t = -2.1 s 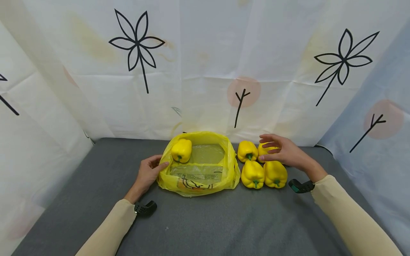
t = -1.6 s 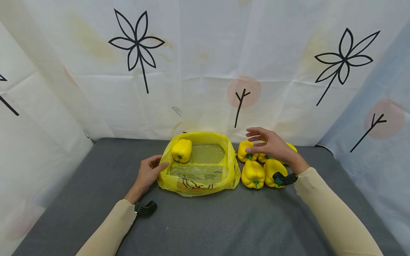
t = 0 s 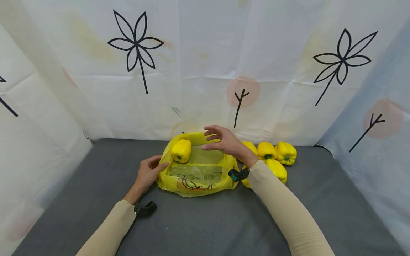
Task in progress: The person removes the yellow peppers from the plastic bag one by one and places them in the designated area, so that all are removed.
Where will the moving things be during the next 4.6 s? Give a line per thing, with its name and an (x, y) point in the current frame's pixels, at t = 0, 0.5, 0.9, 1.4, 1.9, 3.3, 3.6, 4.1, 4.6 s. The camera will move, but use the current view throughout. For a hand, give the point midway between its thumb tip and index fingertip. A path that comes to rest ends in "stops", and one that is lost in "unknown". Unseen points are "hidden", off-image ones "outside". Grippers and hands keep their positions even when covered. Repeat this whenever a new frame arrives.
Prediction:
right hand: (202, 138) (195, 139) (191, 140) (186, 142) (183, 144) (181, 149) (182, 149) (184, 148) (187, 144)

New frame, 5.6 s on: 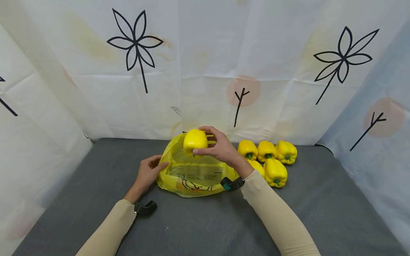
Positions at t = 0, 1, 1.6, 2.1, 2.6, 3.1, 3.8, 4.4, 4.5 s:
yellow bell pepper: (195, 142) (208, 139) (214, 141) (218, 143) (223, 145) (228, 145) (239, 147) (246, 147) (247, 147)
right hand: (196, 140) (210, 136) (215, 138) (219, 141) (224, 142) (230, 142) (240, 144) (248, 144) (250, 144)

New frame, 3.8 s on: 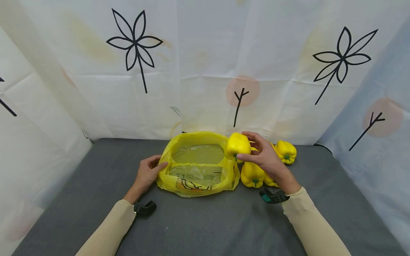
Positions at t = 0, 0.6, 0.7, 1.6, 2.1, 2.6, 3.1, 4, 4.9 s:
yellow bell pepper: (238, 146) (246, 147) (247, 147) (263, 147) (272, 147) (282, 148) (292, 151) (303, 164) (298, 174)
right hand: (240, 144) (248, 144) (249, 144) (265, 143) (275, 143) (284, 144) (295, 148) (306, 161) (298, 172)

